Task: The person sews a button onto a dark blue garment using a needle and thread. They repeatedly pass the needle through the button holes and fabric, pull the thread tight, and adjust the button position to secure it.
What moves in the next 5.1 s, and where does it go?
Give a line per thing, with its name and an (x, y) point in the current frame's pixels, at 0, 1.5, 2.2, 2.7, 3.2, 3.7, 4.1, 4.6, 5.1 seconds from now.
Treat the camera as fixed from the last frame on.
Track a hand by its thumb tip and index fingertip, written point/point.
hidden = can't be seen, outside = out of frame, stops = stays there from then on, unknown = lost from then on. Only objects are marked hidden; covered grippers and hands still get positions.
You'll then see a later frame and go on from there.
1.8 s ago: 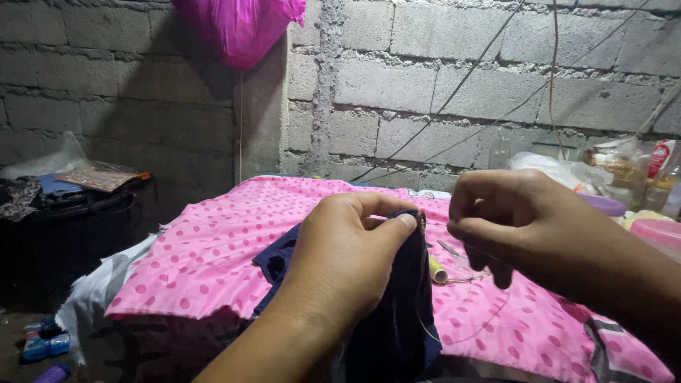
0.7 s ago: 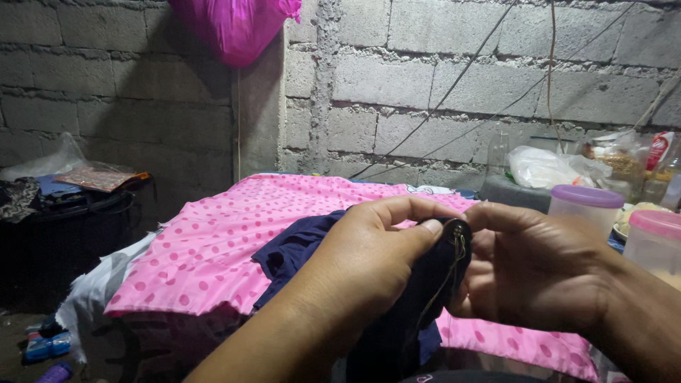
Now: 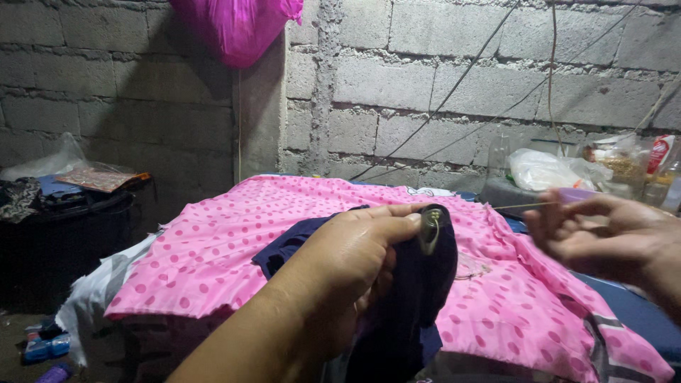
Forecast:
dark blue garment: (404, 298) (411, 305) (414, 304) (418, 300) (419, 304) (419, 302) (420, 305) (415, 301) (408, 301)
sewing needle with thread: (537, 204) (497, 250) (443, 233) (456, 235) hidden hidden hidden hidden (430, 232)
dark round button: (433, 216) (442, 228) (442, 235) (442, 240) (454, 239) (458, 241) (460, 245) (455, 238) hidden
left hand: (416, 221)/(423, 229) (437, 231)/(424, 251) (438, 245)/(426, 261) (438, 245)/(439, 242) (448, 237)/(446, 241) (451, 237)/(453, 243) (454, 244)/(460, 253) (444, 236)/(447, 250) (430, 243)/(432, 253)
right hand: (564, 206)/(550, 200) (515, 242)/(509, 239) (455, 232)/(444, 229) (473, 229)/(459, 227) (470, 240)/(458, 242) (472, 245)/(456, 246) (473, 246)/(459, 244) (465, 245)/(456, 245) (441, 241)/(435, 231)

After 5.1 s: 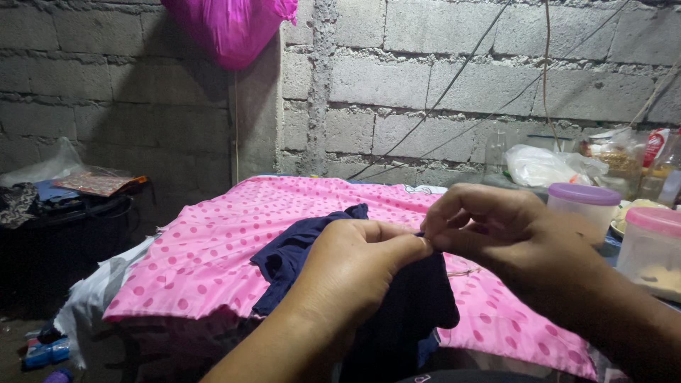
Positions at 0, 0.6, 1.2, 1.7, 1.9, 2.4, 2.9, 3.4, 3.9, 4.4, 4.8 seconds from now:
dark blue garment: (402, 303) (381, 301) (379, 300) (393, 304) (393, 304) (396, 309) (396, 310) (407, 316) (417, 314) (420, 315) (423, 316)
sewing needle with thread: (424, 233) (623, 109) (516, 182) (435, 237) (435, 238) (425, 244) (427, 240) (438, 240) (466, 267) hidden hidden
dark round button: hidden hidden (389, 238) (416, 234) (417, 234) (419, 243) (409, 233) (431, 246) (446, 254) (452, 251) (459, 255)
left hand: (423, 245)/(427, 254) (379, 246)/(367, 253) (384, 243)/(384, 257) (405, 244)/(416, 257) (411, 237)/(418, 252) (417, 249)/(408, 248) (411, 237)/(401, 227) (424, 246)/(422, 237) (437, 253)/(443, 239) (441, 256)/(449, 245) (445, 261)/(458, 249)
right hand: (435, 242)/(429, 232) (642, 92)/(619, 99) (525, 212)/(517, 195) (453, 240)/(447, 235) (450, 245)/(448, 242) (440, 262)/(443, 260) (436, 246)/(446, 256) (444, 234)/(442, 251) (458, 233)/(439, 244) (462, 242)/(441, 246) (455, 235)/(427, 237)

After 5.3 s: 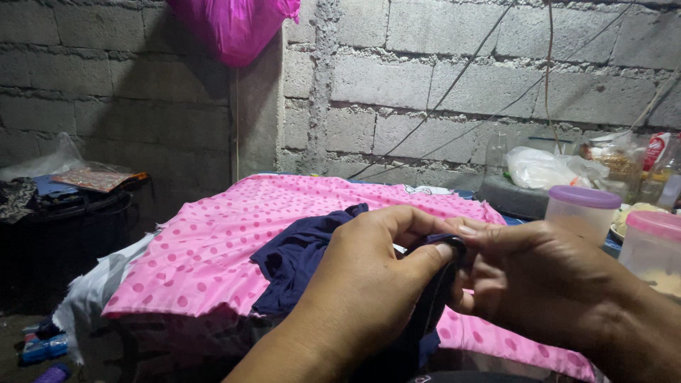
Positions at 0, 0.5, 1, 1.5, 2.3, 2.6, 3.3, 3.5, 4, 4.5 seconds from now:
dark blue garment: (424, 314) (408, 308) (404, 302) (409, 304) (408, 304) (410, 301) (405, 297) (405, 298) (395, 299) (383, 287)
sewing needle with thread: hidden (491, 222) (553, 244) (530, 279) (474, 269) (460, 251) (466, 321) (468, 322) hidden hidden
dark round button: (455, 247) (450, 241) (441, 235) (442, 238) (432, 234) (438, 233) (443, 238) (449, 239) (457, 252) (465, 264)
left hand: (445, 251)/(448, 243) (440, 248)/(448, 249) (428, 243)/(442, 254) (423, 247)/(422, 270) (415, 240)/(404, 253) (422, 236)/(427, 246) (426, 232)/(435, 246) (402, 259)/(405, 256) (449, 241)/(436, 249) (423, 219)/(422, 227)
right hand: (464, 236)/(433, 237) (526, 217)/(504, 211) (570, 218)/(584, 229) (543, 252)/(558, 263) (494, 270)/(482, 267) (481, 246)/(470, 253) (464, 235)/(457, 246) (472, 232)/(473, 249) (459, 240)/(450, 236) (474, 243)/(472, 254)

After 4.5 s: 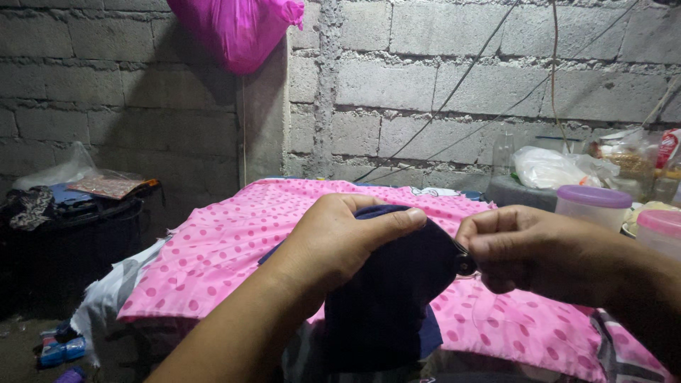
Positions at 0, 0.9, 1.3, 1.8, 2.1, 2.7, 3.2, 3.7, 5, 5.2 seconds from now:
dark blue garment: (383, 287) (383, 289) (385, 291) (384, 293) (384, 294) (386, 296) (384, 297) (388, 297) (393, 300) (392, 301)
sewing needle with thread: hidden (475, 298) (478, 277) (473, 287) stops
dark round button: (465, 264) hidden hidden (471, 245) (475, 247) (473, 253) (470, 255) stops
left hand: (420, 219)/(420, 227) (416, 213)/(415, 230) (406, 229)/(395, 237) (396, 236)/(408, 256) (385, 234)/(401, 261) (408, 251)/(414, 264) (400, 244)/(402, 261) (400, 247)/(397, 258) (395, 250)/(382, 249) (400, 249)/(388, 248)
right hand: (474, 242)/(472, 253) (468, 249)/(461, 260) (467, 229)/(477, 244) (481, 235)/(496, 249) (483, 236)/(509, 256) (482, 238)/(517, 265) (481, 241)/(516, 270) (478, 242)/(517, 273) (478, 250)/(498, 266) (478, 243)/(501, 265)

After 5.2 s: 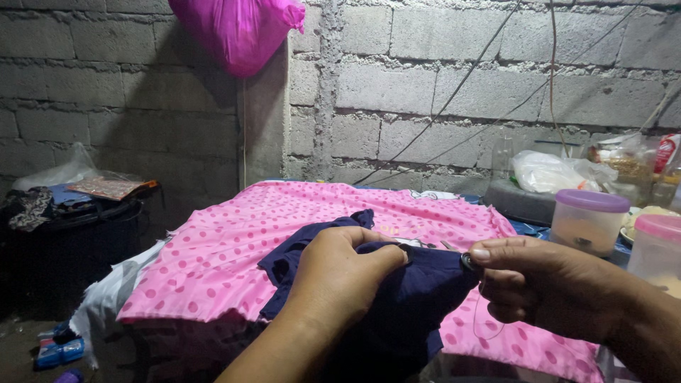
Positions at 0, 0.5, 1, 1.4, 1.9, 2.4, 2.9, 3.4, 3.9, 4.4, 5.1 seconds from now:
sewing needle with thread: (479, 293) (479, 297) (475, 304) (467, 291) (457, 276) (447, 261) (452, 270) (457, 273) (463, 276) (469, 280) (469, 280)
dark round button: (468, 262) (470, 264) (467, 267) (466, 270) (451, 264) (433, 257) (442, 261) (443, 266) (450, 261) stops
left hand: (401, 255)/(390, 253) (403, 253)/(392, 252) (405, 255)/(394, 252) (407, 256)/(402, 256) (410, 267)/(404, 258) (425, 261)/(430, 263) (431, 268)/(428, 273) (431, 271)/(423, 279) (436, 265)/(433, 274) (438, 265)/(437, 278) (441, 260)/(442, 273)
right hand: (480, 249)/(502, 271) (483, 254)/(509, 275) (480, 252)/(494, 274) (479, 257)/(497, 279) (471, 283)/(457, 283) (459, 261)/(452, 264) (455, 261)/(447, 265) (457, 264)/(446, 265) (461, 259)/(449, 259) (464, 260)/(451, 256) (465, 257)/(453, 253)

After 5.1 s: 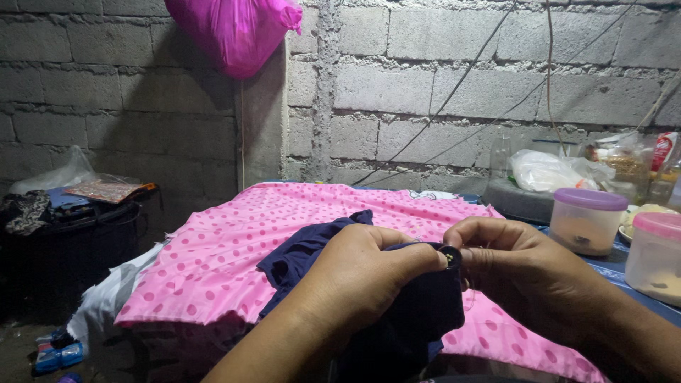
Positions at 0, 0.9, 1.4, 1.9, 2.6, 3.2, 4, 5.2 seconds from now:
dark blue garment: (402, 314) (403, 310) (404, 309) (402, 312) (385, 310) (385, 310) (387, 303) (389, 308)
sewing needle with thread: (468, 279) hidden hidden (442, 237) (524, 165) (493, 289) (423, 281) (417, 292)
dark round button: (450, 257) (450, 253) (448, 254) (440, 251) hidden hidden (436, 234) (443, 240)
left hand: (439, 260)/(441, 272) (436, 252)/(431, 275) (437, 258)/(434, 278) (428, 257)/(428, 279) (401, 259)/(401, 273) (398, 252)/(409, 255) (399, 246)/(424, 263) (414, 247)/(429, 267)
right hand: (463, 256)/(452, 252) (460, 253)/(448, 252) (461, 252)/(448, 251) (455, 248)/(449, 237) (549, 138)/(545, 147) (481, 222)/(463, 205) (453, 246)/(464, 254) (467, 235)/(469, 254)

